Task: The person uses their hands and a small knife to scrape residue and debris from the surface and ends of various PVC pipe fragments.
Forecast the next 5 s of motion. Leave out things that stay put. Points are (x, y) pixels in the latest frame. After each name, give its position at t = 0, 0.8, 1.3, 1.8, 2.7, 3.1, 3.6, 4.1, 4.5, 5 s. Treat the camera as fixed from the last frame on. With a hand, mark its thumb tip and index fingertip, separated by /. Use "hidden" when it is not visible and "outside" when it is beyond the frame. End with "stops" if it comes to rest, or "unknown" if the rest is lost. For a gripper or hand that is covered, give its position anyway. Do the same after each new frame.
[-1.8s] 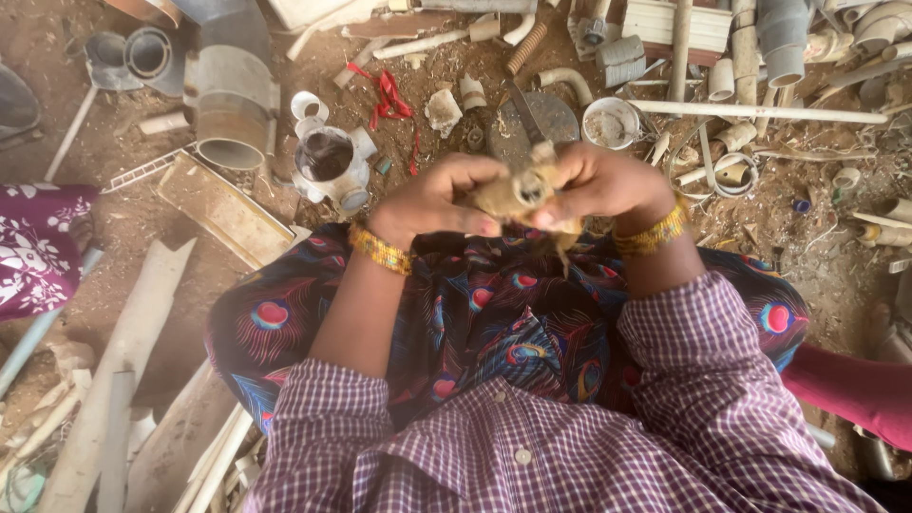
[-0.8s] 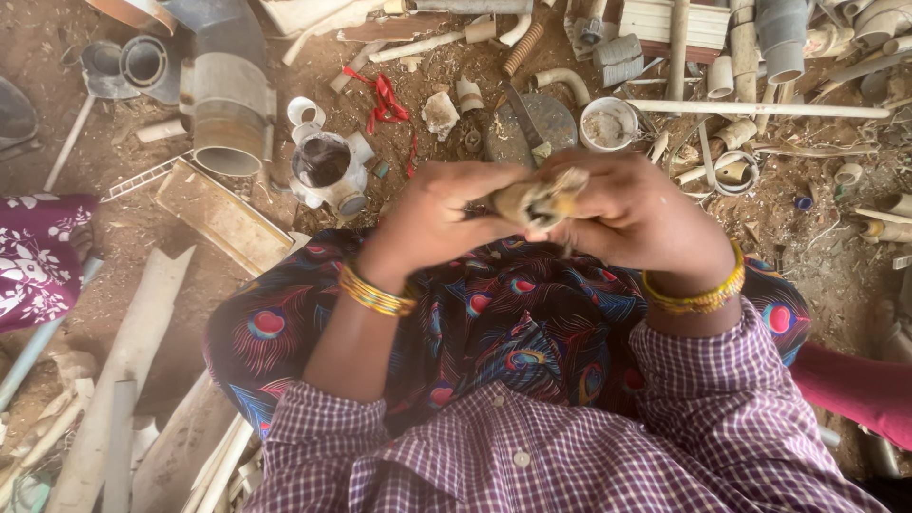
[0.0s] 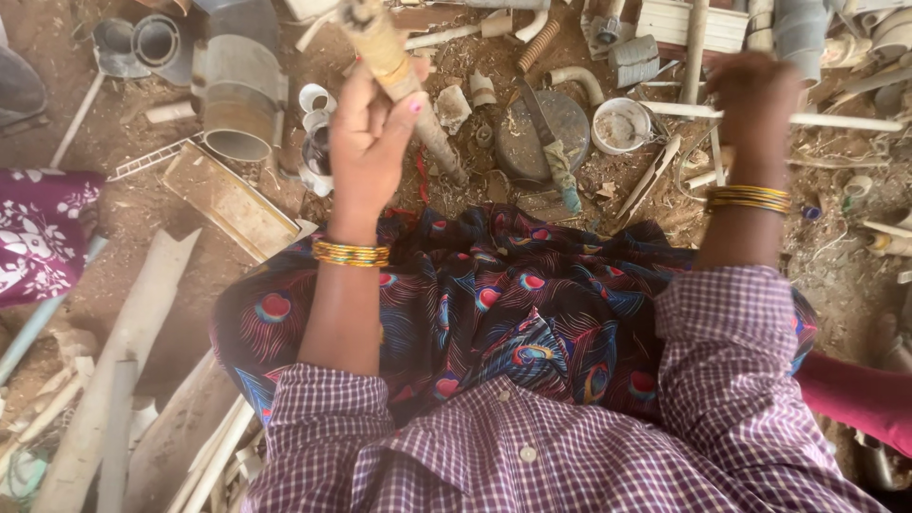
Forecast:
long beige PVC pipe: (405, 93) (475, 91) (506, 101) (512, 108) (524, 102) (492, 93) (501, 85) (542, 154) (535, 168) (537, 171)
left hand: (415, 102)/(393, 46) (494, 114)/(476, 69) (516, 137)/(502, 78) (519, 140)/(505, 90) (521, 139)/(502, 82) (505, 120)/(483, 73) (500, 131)/(480, 88) (539, 179)/(551, 123) (558, 194)/(558, 135) (548, 198)/(551, 144)
right hand: (731, 55)/(710, 71) (602, 100)/(603, 96) (531, 95)/(540, 73) (537, 106)/(545, 111) (558, 105)/(569, 103) (536, 83)/(538, 84) (518, 107)/(526, 121) (627, 127)/(631, 105) (631, 145)/(622, 141) (657, 126)/(627, 142)

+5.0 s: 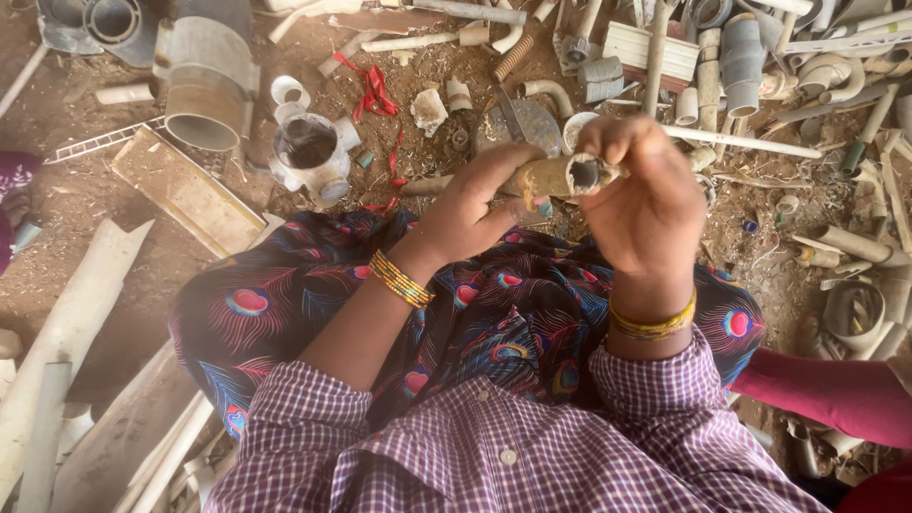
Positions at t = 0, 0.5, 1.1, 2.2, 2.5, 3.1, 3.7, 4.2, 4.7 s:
long beige PVC pipe: (527, 178) (522, 167) (536, 186) (429, 83) (452, 83) (522, 130) (530, 151) (511, 136) (525, 141)
left hand: (533, 205)/(538, 152) (526, 192)/(531, 145) (546, 213)/(556, 161) (453, 101)/(430, 47) (465, 111)/(448, 64) (515, 159)/(512, 110) (528, 177)/(530, 134) (505, 167)/(506, 121) (512, 173)/(516, 127)
right hand: (651, 141)/(621, 155) (599, 152)/(588, 166) (632, 187)/(622, 146) (644, 130)/(626, 107) (663, 127)/(666, 144) (581, 151)/(584, 132) (593, 144)/(591, 150) (591, 150)/(568, 156) (572, 154)/(575, 139)

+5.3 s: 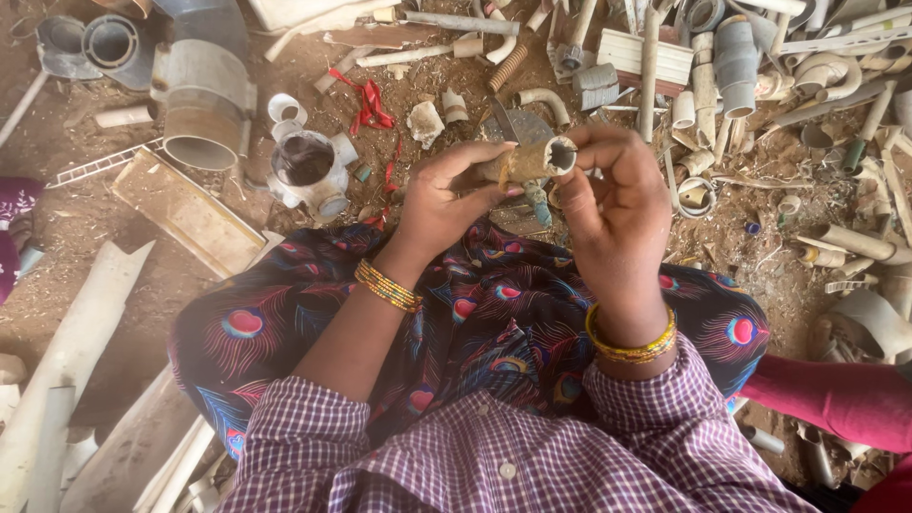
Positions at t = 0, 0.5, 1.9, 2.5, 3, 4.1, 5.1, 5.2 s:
long beige PVC pipe: (519, 162) (516, 167) (480, 145) (464, 122) (468, 125) (520, 175) (521, 178) (513, 171)
small beige plastic fragment: hidden hidden (538, 167) (530, 186) (556, 147) hidden hidden hidden
left hand: (510, 192)/(512, 147) (510, 194)/(514, 154) (495, 166)/(485, 121) (471, 149)/(454, 102) (476, 149)/(457, 104) (532, 201)/(521, 162) (526, 202)/(516, 165) (515, 193)/(505, 152)
right hand: (564, 165)/(573, 167) (566, 160)/(572, 168) (560, 160)/(552, 157) (548, 176)/(554, 193) (560, 145)/(558, 142) (586, 179)/(580, 167) (585, 170)/(571, 185) (581, 162)/(566, 176)

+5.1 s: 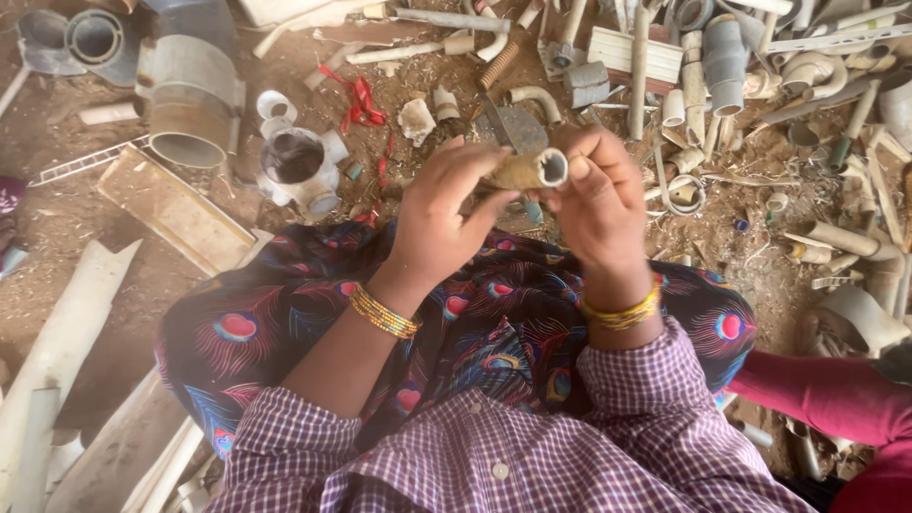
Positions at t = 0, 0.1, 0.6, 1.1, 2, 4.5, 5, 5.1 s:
long beige PVC pipe: (513, 172) (505, 166) (409, 96) (445, 113) (526, 223) (481, 174) (494, 72) (505, 69)
left hand: (518, 197)/(507, 160) (507, 188)/(496, 147) (426, 115)/(393, 80) (447, 145)/(419, 87) (546, 244)/(568, 199) unknown
right hand: (577, 164)/(563, 179) (572, 156)/(558, 171) (476, 172)/(482, 175) (478, 169)/(488, 173) (608, 227)/(647, 244) (499, 128)/(484, 109) (456, 67)/(463, 44) (465, 55)/(473, 34)

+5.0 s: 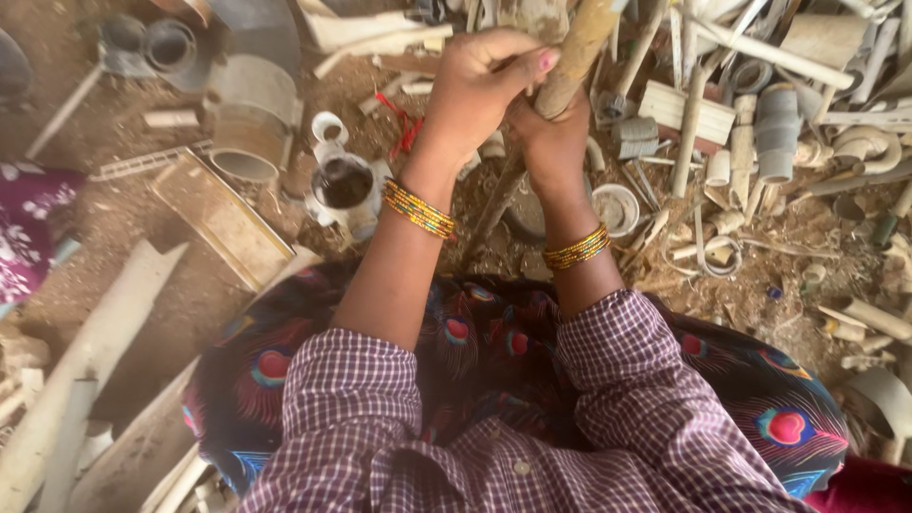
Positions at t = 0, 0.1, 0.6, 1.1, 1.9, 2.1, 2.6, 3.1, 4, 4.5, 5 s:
long beige PVC pipe: (549, 103) (558, 101) (566, 108) (565, 116) (558, 121) (572, 117) (586, 128) (577, 121) (580, 120) (537, 105) (537, 82)
crumpled brown tape piece: hidden hidden hidden hidden hidden hidden hidden hidden hidden (566, 106) (552, 67)
left hand: (553, 55)/(554, 58) (562, 49)/(565, 55) (562, 62)/(556, 73) (552, 72)/(564, 84) (556, 60)/(567, 81) (568, 68)/(574, 79) (589, 78)/(594, 112) (603, 135)/(608, 82) (598, 143)/(618, 78) (571, 122)/(574, 65) (565, 102)/(530, 96)
right hand: (511, 94)/(521, 74) (522, 84)/(532, 65) (526, 97)/(548, 80) (523, 106)/(530, 101) (514, 112)/(536, 95) (537, 104)/(556, 91) (548, 118)/(552, 119) (544, 147)/(545, 118) (622, 109)/(611, 137) (581, 106)/(575, 138) (602, 73)/(597, 94)

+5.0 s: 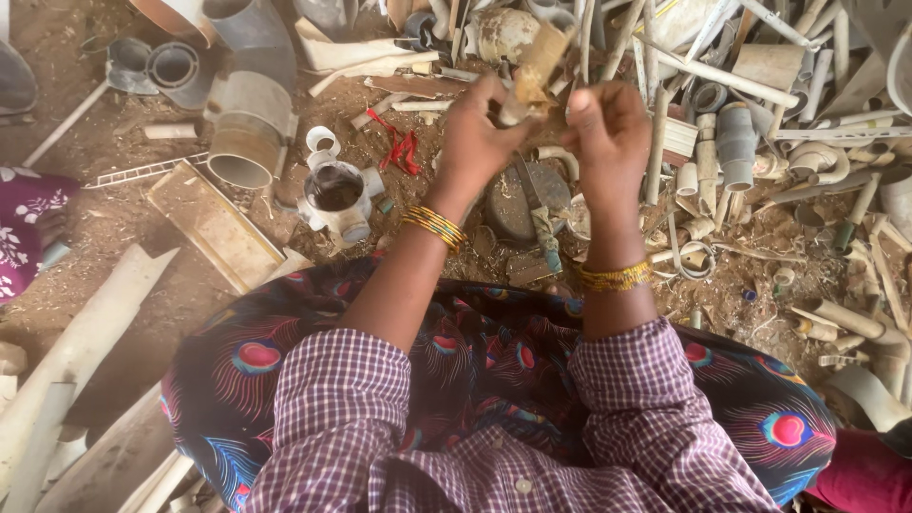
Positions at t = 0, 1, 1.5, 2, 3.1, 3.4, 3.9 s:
long beige PVC pipe: (519, 103) (543, 131) (531, 120) (544, 116) (482, 106) (490, 108) (533, 141)
crumpled brown tape piece: (533, 88) (593, 127) (578, 123) hidden hidden hidden hidden
left hand: (547, 121)/(513, 115) (564, 151)/(560, 120) (541, 126)/(543, 104) (557, 124)/(542, 119) (489, 89)/(495, 69) (507, 99)/(500, 79) (544, 156)/(542, 124)
right hand: (578, 92)/(576, 112) (608, 110)/(610, 145) (600, 116)/(588, 128) (568, 112)/(582, 107) (511, 124)/(528, 146) (532, 113)/(531, 117) (547, 141)/(538, 133)

